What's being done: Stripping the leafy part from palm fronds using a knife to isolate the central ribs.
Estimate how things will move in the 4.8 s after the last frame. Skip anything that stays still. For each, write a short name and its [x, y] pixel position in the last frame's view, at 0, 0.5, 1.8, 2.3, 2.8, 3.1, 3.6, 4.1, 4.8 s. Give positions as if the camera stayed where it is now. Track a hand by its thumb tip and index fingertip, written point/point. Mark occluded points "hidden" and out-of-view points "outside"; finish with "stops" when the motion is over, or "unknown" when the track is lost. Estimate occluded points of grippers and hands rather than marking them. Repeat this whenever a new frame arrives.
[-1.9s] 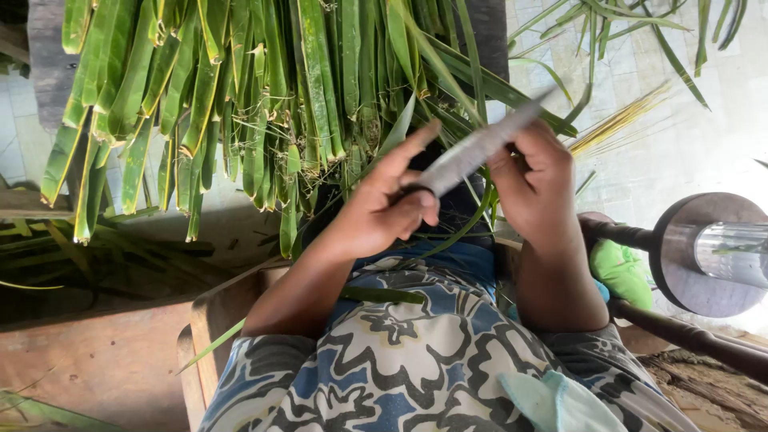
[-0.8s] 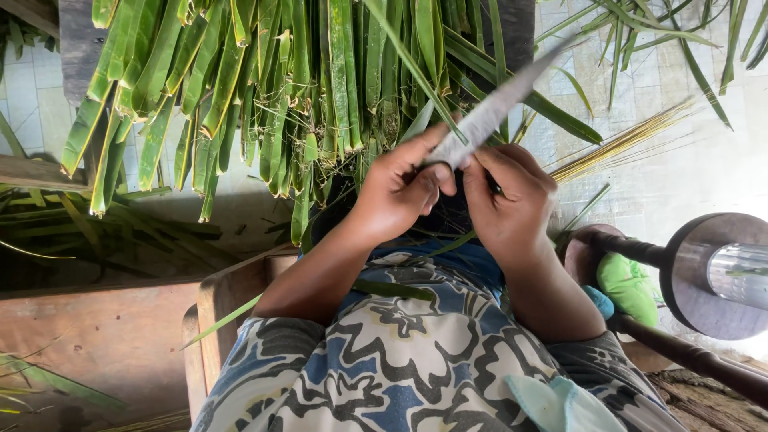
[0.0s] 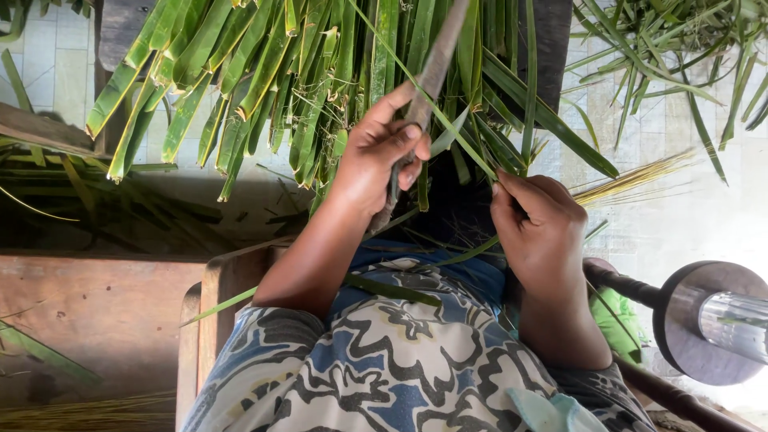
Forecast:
long metal knife: [424, 100] [407, 94] [469, 144] [512, 178] [499, 188] [492, 168] [491, 189] [463, 160] [481, 182]
thin green palm leaflet with rib: [466, 146] [475, 157] [496, 132] [496, 154] [487, 159] [488, 141] [479, 170] [461, 161] [473, 161]
left hand: [412, 129]/[415, 82] [401, 122]/[401, 75] [450, 167]/[467, 140] [479, 203]/[505, 159] [460, 207]/[492, 168] [461, 192]/[485, 151] [460, 209]/[484, 175] [438, 185]/[460, 144] [447, 203]/[468, 168]
right hand: [498, 183]/[497, 174] [520, 200]/[515, 185] [517, 166]/[509, 165] [515, 166]/[499, 175] [505, 183]/[495, 195] [496, 169]/[480, 169] [487, 206]/[473, 196] [473, 211]/[463, 188] [484, 193]/[467, 198]

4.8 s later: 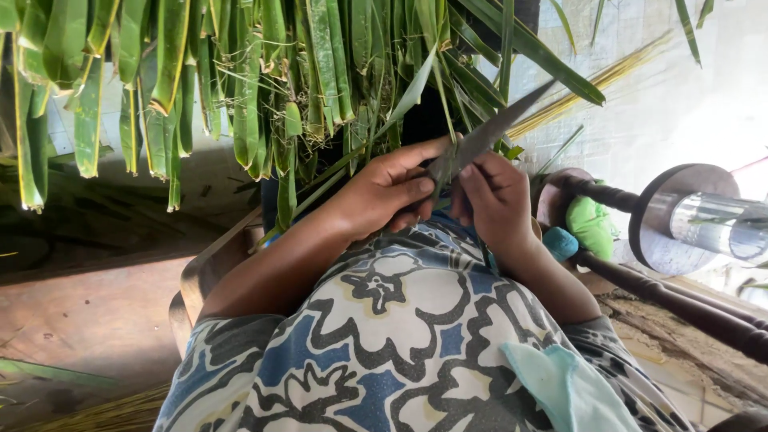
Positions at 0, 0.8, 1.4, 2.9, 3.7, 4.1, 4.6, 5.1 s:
long metal knife: [463, 154] [435, 130] [430, 144] [461, 145] [430, 114] [418, 98] [410, 114] [430, 151]
thin green palm leaflet with rib: [451, 130] [436, 146] [431, 156] [461, 154] [452, 160] [451, 157] [455, 148] [440, 160]
left hand: [428, 183]/[446, 137] [405, 170]/[419, 117] [402, 180]/[418, 131] [426, 182]/[445, 126] [408, 152]/[420, 90] [401, 138]/[408, 74] [392, 158]/[398, 84] [401, 181]/[426, 122]
right hand: [468, 166]/[449, 172] [452, 191]/[436, 174] [448, 195]/[435, 166] [473, 203]/[457, 182] [477, 215]/[463, 199] [486, 224]/[472, 208] [477, 208]/[466, 192] [466, 204]/[454, 188]

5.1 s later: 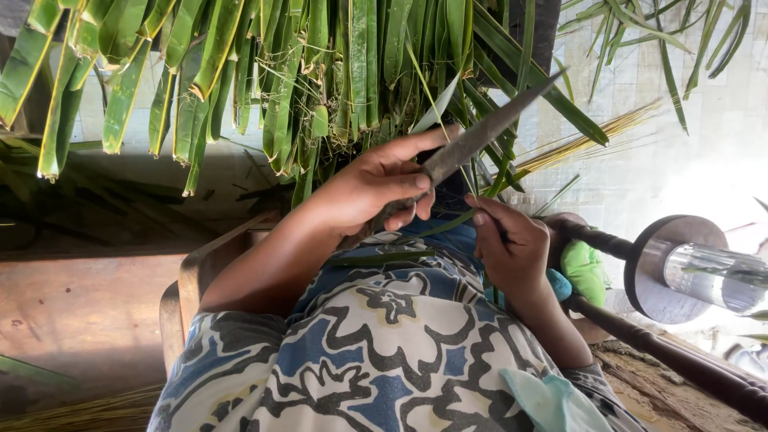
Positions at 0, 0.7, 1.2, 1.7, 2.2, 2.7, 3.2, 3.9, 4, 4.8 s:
long metal knife: [454, 156] [404, 114] [448, 126] [466, 150] [474, 155] [436, 112] [394, 103] [464, 158] [458, 156] [336, 75]
thin green palm leaflet with rib: [461, 168] [475, 149] [458, 137] [460, 112] [465, 114] [455, 129] [461, 119] [462, 126] [456, 121] [444, 115]
left hand: [424, 182]/[452, 130] [396, 145]/[404, 76] [423, 163]/[443, 102] [443, 179]/[462, 119] [453, 182]/[473, 123] [416, 146]/[429, 87] [387, 136]/[395, 64] [441, 185]/[466, 127] [435, 183]/[462, 124] [336, 98]/[322, 21]
right hand: [480, 214]/[470, 198] [497, 191]/[482, 176] [478, 169]/[472, 159] [475, 150]/[465, 143] [481, 160]/[474, 149] [480, 175]/[475, 159] [480, 171]/[467, 152] [482, 170]/[473, 147] [479, 171]/[471, 145] [478, 175]/[465, 148]

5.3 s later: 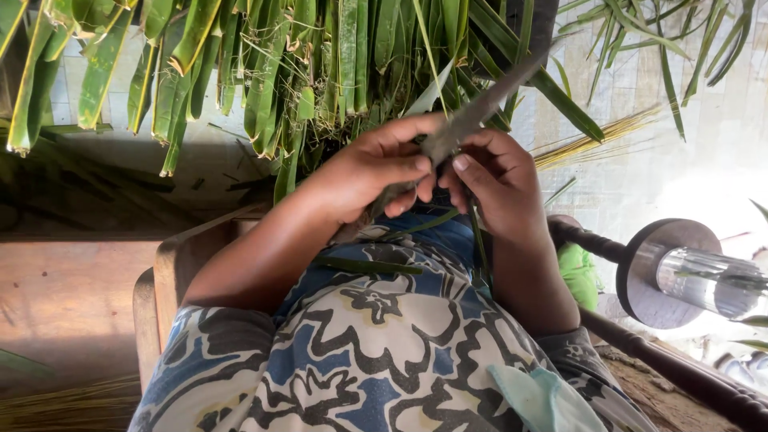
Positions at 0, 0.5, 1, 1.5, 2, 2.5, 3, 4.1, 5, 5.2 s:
long metal knife: [446, 138] [449, 136] [476, 153] [480, 166] [447, 136] [399, 78] [458, 162] [455, 161] [440, 113] [411, 93]
thin green palm leaflet with rib: [443, 106] [448, 105] [470, 125] [471, 132] [451, 113] [438, 119] [458, 123] [452, 128] [441, 120] [431, 121]
left hand: [426, 166]/[453, 124] [427, 169]/[449, 108] [448, 184]/[476, 134] [438, 192]/[473, 144] [420, 162]/[447, 112] [384, 116]/[399, 47] [428, 192]/[457, 140] [422, 186]/[454, 135] [418, 145]/[433, 96] [400, 123]/[410, 70]
right hand: [457, 160]/[452, 152] [462, 150]/[455, 136] [478, 150]/[465, 147] [491, 164]/[476, 174] [464, 154]/[451, 155] [459, 170]/[440, 161] [461, 159]/[452, 171] [468, 158]/[458, 158] [451, 159]/[449, 149] [447, 167]/[449, 148]

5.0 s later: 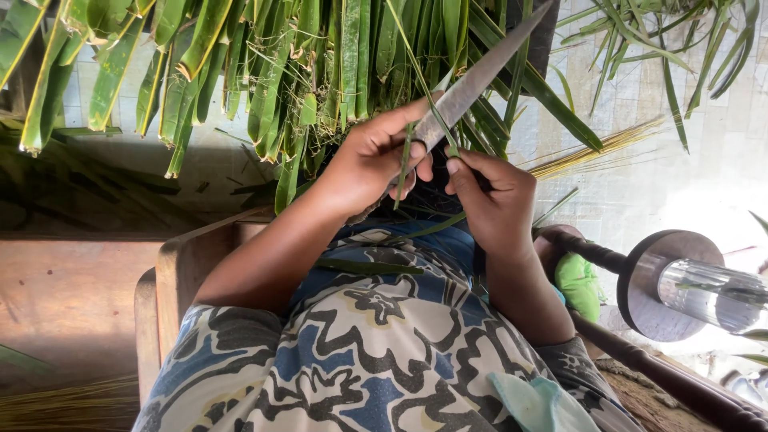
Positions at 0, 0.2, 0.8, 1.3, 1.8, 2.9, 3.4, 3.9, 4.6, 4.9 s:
long metal knife: [442, 118] [413, 98] [448, 157] [385, 97] [429, 138] [432, 128] [454, 170] [456, 144] [417, 104] [412, 100]
left hand: [419, 149]/[435, 101] [402, 127]/[412, 75] [427, 184]/[449, 139] [375, 127]/[383, 57] [407, 167]/[429, 111] [412, 160]/[414, 83] [428, 190]/[466, 140] [430, 167]/[452, 119] [408, 127]/[425, 80] [404, 119]/[420, 75]
right hand: [452, 163]/[450, 154] [447, 171]/[450, 152] [452, 163]/[444, 156] [442, 167]/[440, 151] [450, 160]/[447, 144] [464, 156]/[450, 144] [465, 161]/[453, 160] [464, 155]/[451, 151] [449, 167]/[442, 143] [449, 164]/[439, 141]

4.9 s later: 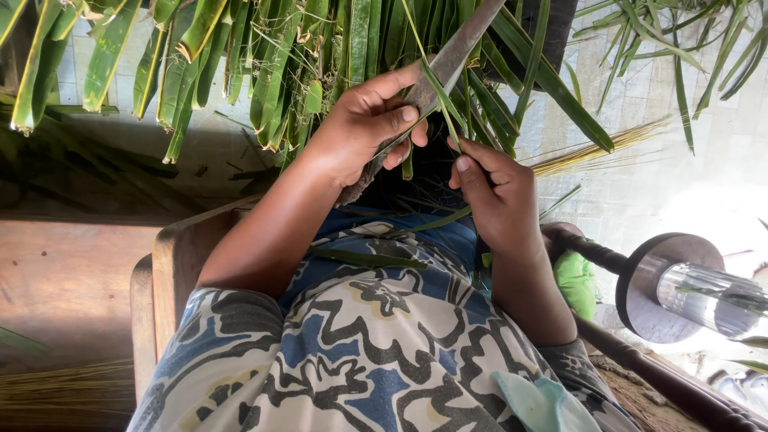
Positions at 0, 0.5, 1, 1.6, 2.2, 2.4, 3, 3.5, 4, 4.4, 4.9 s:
long metal knife: [426, 92] [466, 149] [482, 164] [476, 142] [456, 127] [434, 90] [421, 95] [425, 104] [467, 158] [469, 159] [458, 132]
thin green palm leaflet with rib: [449, 120] [466, 117] [477, 126] [475, 112] [468, 115] [456, 121] [454, 122] [453, 129] [468, 122] [466, 122] [461, 111]
left hand: [417, 113]/[435, 66] [439, 172]/[469, 120] [449, 184]/[486, 139] [450, 165]/[474, 117] [437, 150]/[466, 103] [420, 111]/[442, 61] [407, 115]/[429, 58] [408, 126]/[435, 71] [436, 184]/[470, 125] [433, 184]/[467, 133] [440, 155]/[461, 104]
right hand: [461, 162]/[452, 137] [478, 144]/[465, 138] [490, 158]/[479, 143] [484, 146]/[474, 146] [476, 159]/[468, 160] [468, 162]/[459, 165] [466, 160]/[456, 153] [466, 160]/[454, 150] [476, 152]/[472, 143] [480, 153]/[467, 155] [470, 151]/[473, 136]

